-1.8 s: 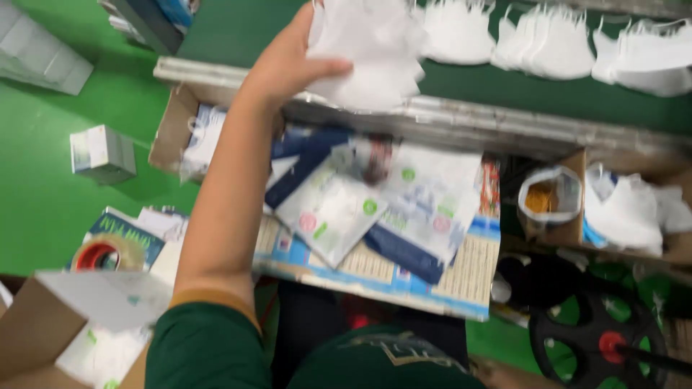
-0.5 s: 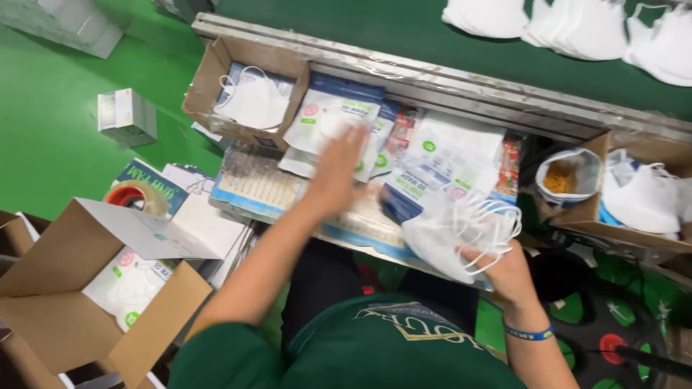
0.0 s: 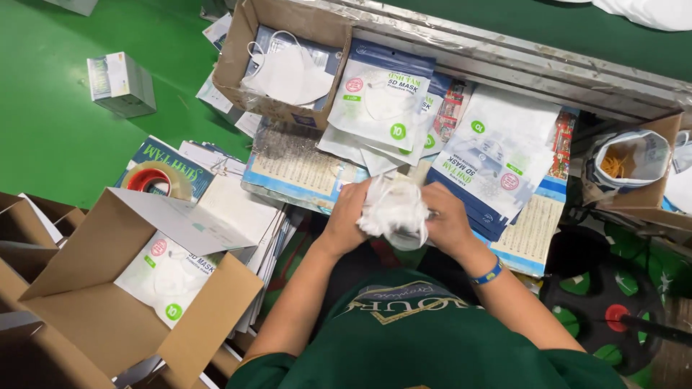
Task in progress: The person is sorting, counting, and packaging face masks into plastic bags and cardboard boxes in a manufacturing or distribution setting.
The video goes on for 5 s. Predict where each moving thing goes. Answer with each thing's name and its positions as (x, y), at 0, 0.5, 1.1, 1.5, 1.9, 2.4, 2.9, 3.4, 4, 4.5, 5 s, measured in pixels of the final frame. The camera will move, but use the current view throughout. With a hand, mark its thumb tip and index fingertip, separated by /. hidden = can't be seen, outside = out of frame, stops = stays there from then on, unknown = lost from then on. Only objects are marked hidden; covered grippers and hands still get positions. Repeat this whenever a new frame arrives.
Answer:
stack of white face masks: (394, 209) (408, 208) (460, 262) (454, 253) (456, 225) (433, 209) (426, 220) hidden hidden hidden hidden
white and blue mask pouch: (487, 178) (487, 178) (487, 168) (490, 165) (494, 172) (526, 203) (479, 192) (451, 287) (464, 265) (390, 99) (401, 130)
stack of filled mask pouches: (381, 103) (381, 103) (381, 103) (381, 103) (381, 103) (381, 103) (381, 103) (381, 103) (381, 103) (384, 116) (403, 124)
left hand: (387, 221)/(375, 178) (385, 231)/(377, 192) (447, 250)/(440, 237) (456, 248)/(454, 234) (444, 211)/(456, 196) (445, 198)/(445, 190) (437, 201)/(435, 195) (451, 295)/(456, 283) (446, 242)/(437, 223) (387, 108)/(338, 80) (385, 161)/(327, 117)
right hand: (401, 221)/(405, 195) (401, 234)/(397, 213) (471, 198)/(472, 195) (480, 176)/(481, 160) (500, 191)/(484, 180) (458, 217)/(465, 185) (449, 229)/(452, 196) (459, 299)/(449, 253) (486, 231)/(479, 225) (420, 90)/(429, 90) (420, 148)/(420, 121)

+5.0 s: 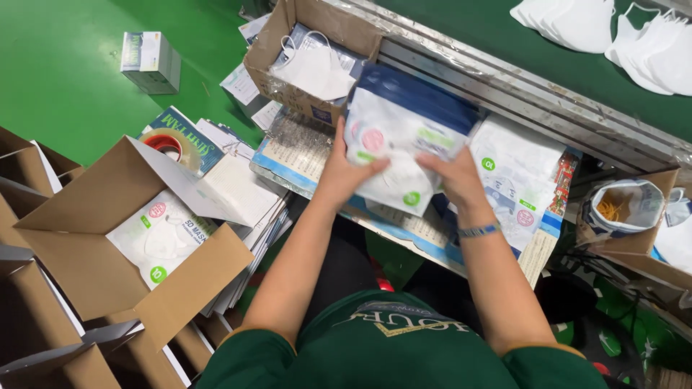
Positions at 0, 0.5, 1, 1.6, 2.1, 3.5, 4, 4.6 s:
white and blue mask pouch: (405, 140) (399, 191) (142, 312) (196, 221) (164, 231) hidden hidden hidden
stack of filled mask pouches: (409, 135) (399, 169) (215, 184) (202, 220) (169, 232) hidden hidden hidden
white cardboard box with brown interior: (135, 240) (135, 240) (156, 240) (180, 241) (194, 242) (187, 237) (182, 219) (175, 239)
red tape dispenser: (170, 149) (170, 149) (170, 149) (170, 149) (170, 149) (163, 166) (202, 144) (224, 184)
left hand: (386, 165)/(338, 117) (379, 208)/(342, 133) (188, 244)/(106, 192) (184, 226)/(165, 209) (217, 234)/(201, 214) (174, 255)/(158, 237) (162, 230)/(155, 211) (143, 208)/(170, 207)
right hand: (421, 160)/(425, 136) (407, 207)/(408, 151) (301, 223)/(281, 183) (244, 211)/(219, 178) (232, 252)/(208, 222) (168, 192)/(168, 166) (164, 158)/(191, 149) (201, 200)/(224, 181)

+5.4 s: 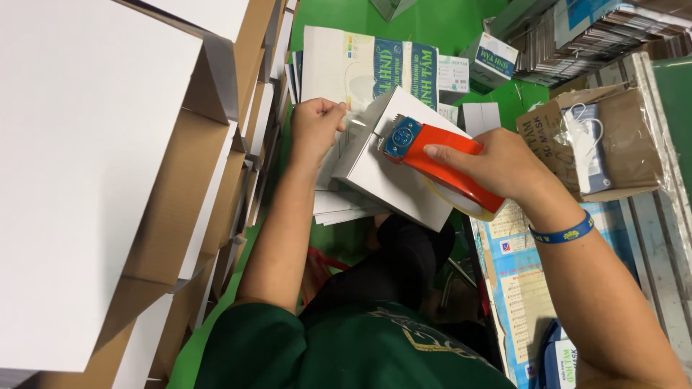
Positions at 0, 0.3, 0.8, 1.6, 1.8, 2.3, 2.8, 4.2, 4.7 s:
white cardboard box with brown interior: (400, 160) (403, 157) (409, 157) (431, 157) (445, 161) (433, 159) (422, 153) outside hidden
red tape dispenser: (443, 164) (437, 155) (440, 149) (513, 231) (505, 218) (521, 124) (413, 79) stops
left hand: (344, 106)/(344, 114) (359, 124)/(353, 123) (363, 111)/(347, 71) (375, 118)/(368, 79) (382, 125)/(376, 87) (377, 134)/(371, 92) (367, 144)/(354, 103) (526, 17)/outside (423, 243)/(459, 224)
right hand: (433, 155)/(468, 171) (417, 142)/(467, 161) (416, 136)/(467, 152) (519, 223)/(535, 239) (495, 187)/(506, 213) (492, 122)/(528, 129) (445, 135)/(473, 110) outside (437, 126)/(458, 78)

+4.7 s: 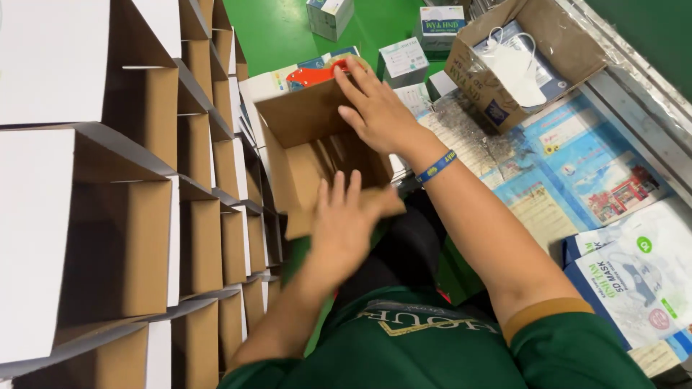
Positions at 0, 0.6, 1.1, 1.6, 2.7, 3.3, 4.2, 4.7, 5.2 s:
stack of white face masks: hidden hidden outside (682, 83) (580, 161) (546, 248) (489, 214) (503, 298) (516, 352)
white and blue mask pouch: (629, 283) (629, 283) (629, 283) (629, 283) (629, 283) (629, 283) (629, 283) (627, 293) (592, 282)
left hand: (371, 215)/(391, 184) (459, 186)/(456, 136) outside/(650, 47) (668, 80)/(672, 40) (566, 163)/(594, 130) (523, 252)/(561, 188) (477, 206)/(495, 183) (510, 244)/(526, 235) (510, 341)/(516, 329)
right hand: (340, 111)/(337, 66) (498, 365)/(496, 365) unknown

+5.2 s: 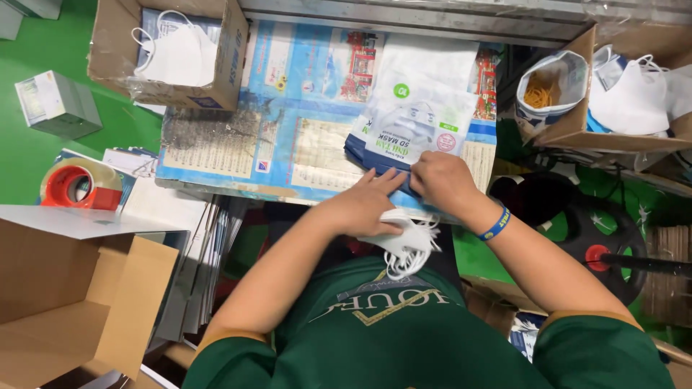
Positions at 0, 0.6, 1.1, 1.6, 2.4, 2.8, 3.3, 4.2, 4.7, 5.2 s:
stack of white face masks: (402, 238) (387, 209) (352, 165) hidden hidden hidden hidden hidden hidden hidden
white and blue mask pouch: (411, 132) (406, 129) (414, 132) (404, 195) (380, 225) (313, 147) (284, 111) stops
stack of white face masks: hidden hidden hidden hidden hidden hidden outside (320, 201) (342, 216) (383, 239)
left hand: (390, 237)/(392, 220) (370, 204)/(383, 185) (361, 152)/(366, 146) (378, 216)/(392, 199) (359, 226)/(350, 195) (321, 102)/(321, 86) outside (316, 194)/(308, 157) (314, 233)/(318, 207) (374, 233)/(375, 221)
right hand: (415, 175)/(419, 171) (416, 143)/(400, 136) (369, 176)/(366, 139) (366, 234)/(364, 197) (389, 214)/(388, 207) (399, 110)/(396, 88) outside (334, 205)/(336, 176) (353, 230)/(345, 214) (397, 169)/(404, 166)

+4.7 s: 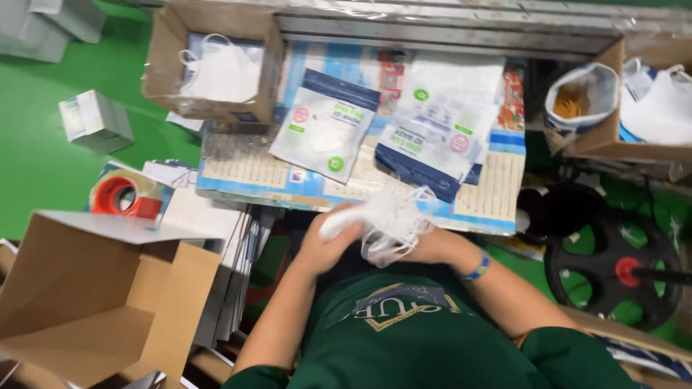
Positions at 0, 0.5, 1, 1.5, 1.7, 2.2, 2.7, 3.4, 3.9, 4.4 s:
white and blue mask pouch: (324, 125) (324, 125) (324, 125) (324, 125) (324, 125) (324, 125) (324, 125) (324, 125) (318, 102) (316, 80)
stack of white face masks: (381, 221) (417, 244) (412, 242) (392, 194) (383, 180) hidden hidden hidden hidden hidden
white and blue mask pouch: (430, 143) (430, 142) (423, 135) (435, 142) (447, 153) (409, 260) (419, 242) (326, 135) (317, 114) (315, 89)
left hand: (352, 238)/(355, 214) (407, 240)/(407, 228) (408, 232)/(413, 209) (389, 179)/(399, 161) (392, 166)/(391, 159) (414, 270)/(421, 264) (398, 237)/(389, 209) (351, 134)/(336, 98) (350, 166)/(343, 123) (369, 151)/(361, 115)
right hand: (387, 236)/(379, 222) (427, 179)/(434, 175) (417, 153)/(411, 140) (418, 166)/(412, 154) (399, 174)/(401, 146) (397, 267)/(380, 227) (421, 224)/(415, 220) (360, 148)/(380, 116) (379, 190)/(382, 153) (529, 2)/outside

